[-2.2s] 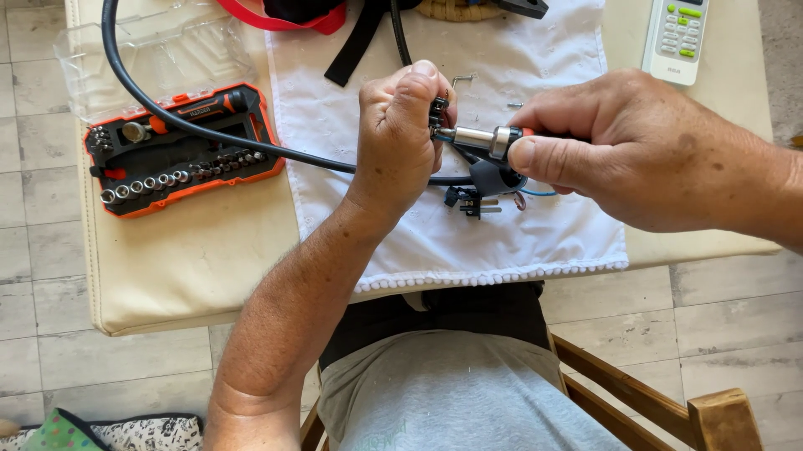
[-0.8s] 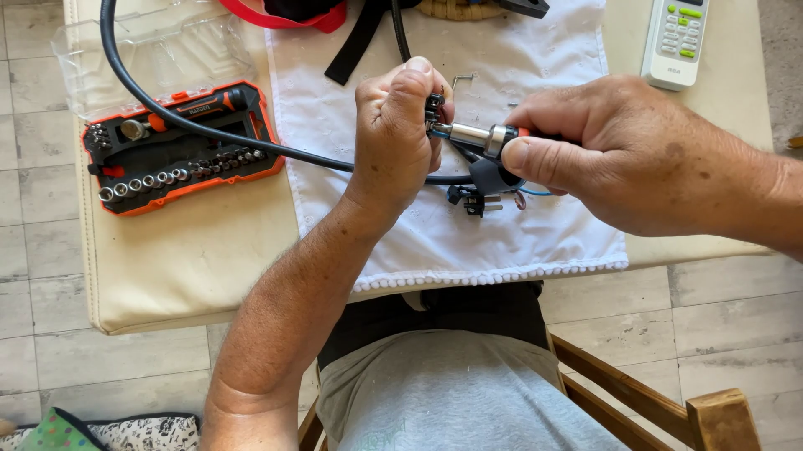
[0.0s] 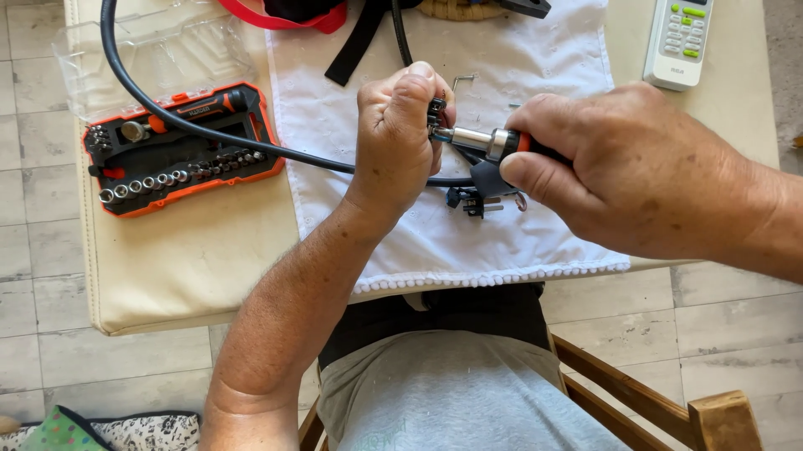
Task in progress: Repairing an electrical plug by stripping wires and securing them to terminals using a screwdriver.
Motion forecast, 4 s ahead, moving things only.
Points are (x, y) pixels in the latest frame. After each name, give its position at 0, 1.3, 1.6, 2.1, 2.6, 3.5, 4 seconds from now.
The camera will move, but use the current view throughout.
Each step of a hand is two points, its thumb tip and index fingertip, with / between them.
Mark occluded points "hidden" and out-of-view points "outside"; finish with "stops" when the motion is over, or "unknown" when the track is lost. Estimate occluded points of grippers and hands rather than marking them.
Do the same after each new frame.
orange and black ratchet screwdriver: (517, 145) (535, 114) (535, 46) (509, 43) (503, 41) (512, 39) (523, 35)
round black plug insert with terminals: (437, 118) (432, 102) (443, 78) (456, 54) (459, 61) (471, 66) (465, 64)
black power cable: (257, 147) (253, 141) (266, 136) (292, 120) (308, 119) (310, 116) (318, 113)
dark grey plug housing: (493, 179) (494, 161) (501, 145) (513, 138) (516, 144) (520, 142) (523, 140)
left hand: (424, 69)/(443, 122) (426, 44)/(437, 78) (428, 23)/(433, 62) (472, 76)/(449, 39) (462, 74)/(452, 34) (488, 90)/(459, 49) (470, 82)/(447, 42)
right hand: (509, 162)/(533, 164) (533, 144)/(534, 106) (477, 62)/(497, 57) (472, 71)/(485, 76) (481, 64)/(472, 67) (486, 74)/(488, 64) (481, 70)/(499, 53)

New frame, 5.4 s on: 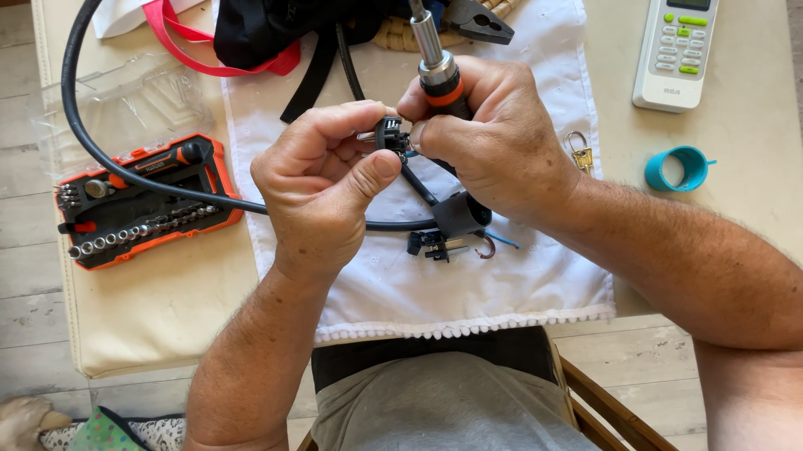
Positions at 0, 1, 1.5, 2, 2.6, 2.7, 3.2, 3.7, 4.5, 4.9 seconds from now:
orange and black ratchet screwdriver: (442, 83) (456, 91) (455, 96) (446, 124) (439, 112) (439, 112) (438, 124) (436, 130) (438, 124) (437, 123)
round black plug insert with terminals: (391, 135) (393, 141) (374, 132) (365, 137) (379, 142) (382, 142) (385, 146) (388, 148) (386, 152) (390, 156)
dark grey plug housing: (460, 214) (457, 224) (449, 224) (435, 241) (443, 233) stops
left hand: (399, 157)/(376, 111) (382, 142)/(386, 109) (345, 119)/(376, 99) (326, 108)/(376, 105) (354, 129)/(383, 111) (361, 128)/(385, 112) (366, 136)/(382, 115) (367, 130)/(387, 117) (368, 126)/(393, 123) (377, 130)/(397, 127)
right hand: (426, 133)/(408, 118) (409, 137)/(424, 129) (394, 135)/(403, 130) (394, 147)/(412, 153) (401, 138)/(414, 151) (407, 136)/(419, 148) (413, 136)/(448, 141) (415, 137)/(439, 140) (412, 137)/(436, 150) (418, 136)/(453, 151)

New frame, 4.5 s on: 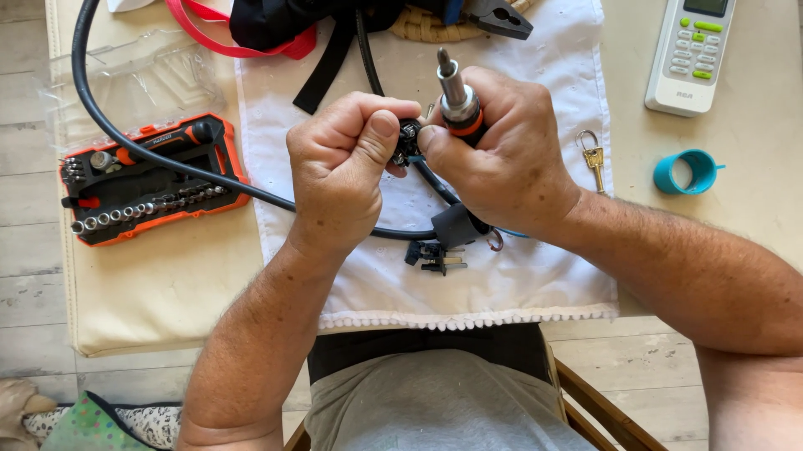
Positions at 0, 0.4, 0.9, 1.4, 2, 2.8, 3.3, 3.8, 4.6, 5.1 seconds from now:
orange and black ratchet screwdriver: (462, 113) (460, 112) (460, 110) (457, 114) (468, 122) (467, 114) (467, 111) (485, 84) (455, 125) (445, 137)
round black plug insert with terminals: (408, 139) (411, 143) (407, 135) (402, 133) (396, 109) (392, 88) (391, 90) (415, 104) (403, 121) (397, 125)
dark grey plug housing: (458, 225) (460, 224) (460, 224) (458, 222) (450, 215) (447, 205) (445, 208) (446, 229) (437, 242) (431, 251)
left hand: (393, 111)/(415, 110) (401, 115)/(419, 114) (392, 104)/(413, 111) (391, 102)/(409, 108) (362, 93)/(387, 84) (381, 93)/(389, 60) (377, 89)/(401, 62) (394, 93)/(424, 77) (427, 150)/(429, 111) (417, 152)/(417, 137)
right hand: (434, 126)/(458, 139) (439, 125)/(475, 141) (432, 127)/(474, 137) (420, 128)/(465, 140) (411, 149)/(428, 118) (411, 149)/(420, 94) (423, 135)/(418, 89) (431, 107)/(448, 105) (442, 121)/(428, 107) (421, 130)/(422, 125)

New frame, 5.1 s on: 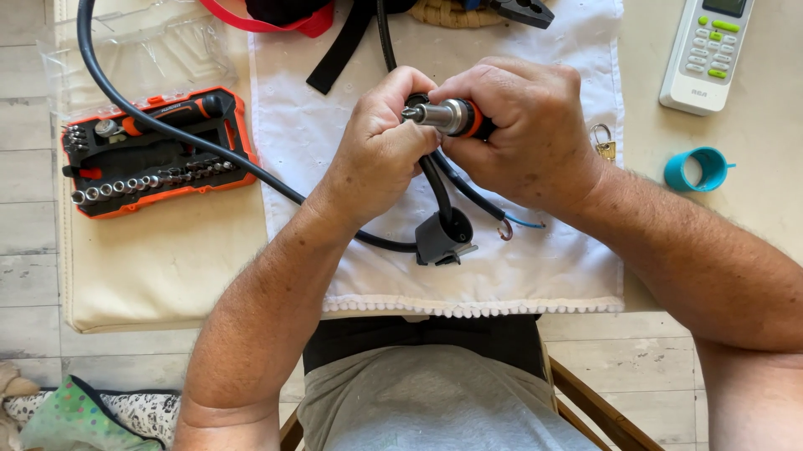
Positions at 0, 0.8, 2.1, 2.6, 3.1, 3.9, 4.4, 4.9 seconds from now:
orange and black ratchet screwdriver: (464, 119) (491, 80) (458, 110) (436, 120) (441, 122) (449, 116) (442, 116) (451, 110)
dark grey plug housing: (443, 236) (441, 221) (432, 224) stops
left hand: (434, 134)/(434, 118) (401, 120)/(417, 84) (398, 127)/(402, 94) (406, 121)/(403, 95) (401, 128)/(397, 82) (401, 129)/(392, 58) stops
right hand: (440, 112)/(441, 106) (477, 115)/(477, 76) (458, 114)/(475, 112) (433, 148)/(450, 117) (439, 156)/(468, 100) (455, 137)/(469, 74) (460, 128)/(452, 89) (459, 138)/(466, 63)

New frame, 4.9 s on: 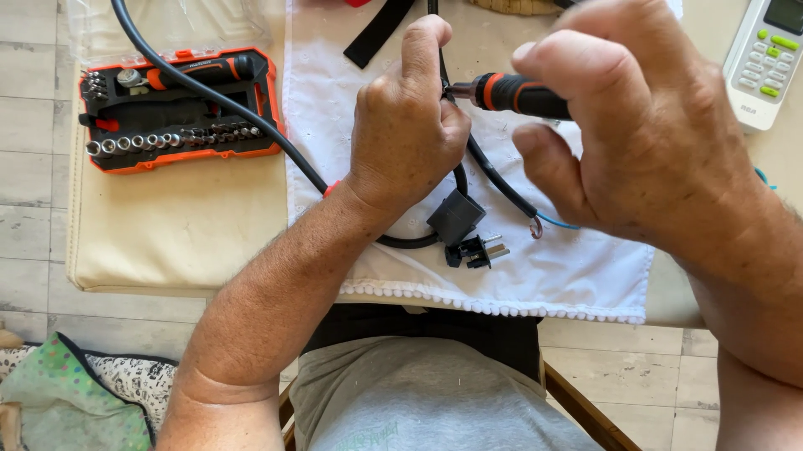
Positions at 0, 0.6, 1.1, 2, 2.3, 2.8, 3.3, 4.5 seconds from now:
orange and black ratchet screwdriver: (512, 94) (506, 101) (505, 103) (514, 99) (517, 96) (555, 75) (597, 95) (574, 155)
round black plug insert with terminals: (447, 91) (444, 93) (446, 94) (441, 91) (441, 91) (466, 78) (472, 89) (467, 126)
dark grey plug housing: (455, 218) (455, 219) (455, 219) (453, 216) (452, 217) (472, 203) (471, 218) (471, 246)
left hand: (435, 114)/(440, 31) (437, 114)/(441, 32) (435, 115)/(442, 33) (428, 114)/(437, 34) (426, 113)/(437, 33) (463, 39)/(444, 41) (473, 80)/(481, 60) (459, 75)/(473, 131)
right hand: (516, 125)/(536, 45) (515, 128)/(532, 62) (516, 129)/(544, 69) (520, 124)/(566, 81) (529, 117)/(567, 71) (563, 84)/(596, 50) (615, 115)/(661, 72) (609, 174)/(611, 152)

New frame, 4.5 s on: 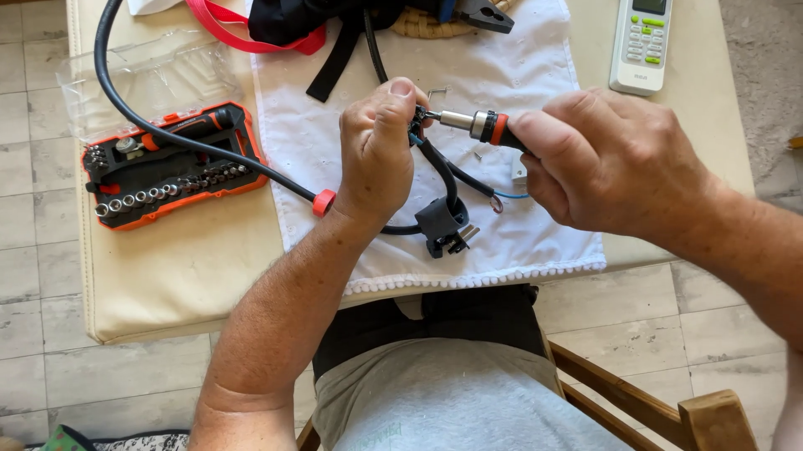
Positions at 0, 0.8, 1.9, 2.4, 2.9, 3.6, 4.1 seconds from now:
orange and black ratchet screwdriver: (502, 129) (500, 145) (511, 160) (517, 160) (514, 30) (478, 108) (473, 98)
round black plug insert with terminals: (417, 124) (423, 140) (440, 158) (443, 158) (404, 109) stops
black power cable: (251, 164) (255, 167) (264, 171) (266, 169) (247, 157) (256, 147) (262, 147)
dark grey plug housing: (442, 219) (439, 227) (441, 239) (444, 237) (440, 190) stops
left hand: (400, 85)/(423, 128) (402, 116)/(412, 158) (425, 127)/(411, 176) (427, 128)/(413, 175) (398, 63)/(413, 94) (400, 69)/(416, 112) (395, 70)/(407, 109)
right hand: (532, 138)/(527, 120) (509, 154)/(530, 124) (523, 166)/(524, 136) (524, 172)/(518, 156) (521, 56)/(512, 49) (457, 123)/(471, 84) (455, 111)/(474, 74)

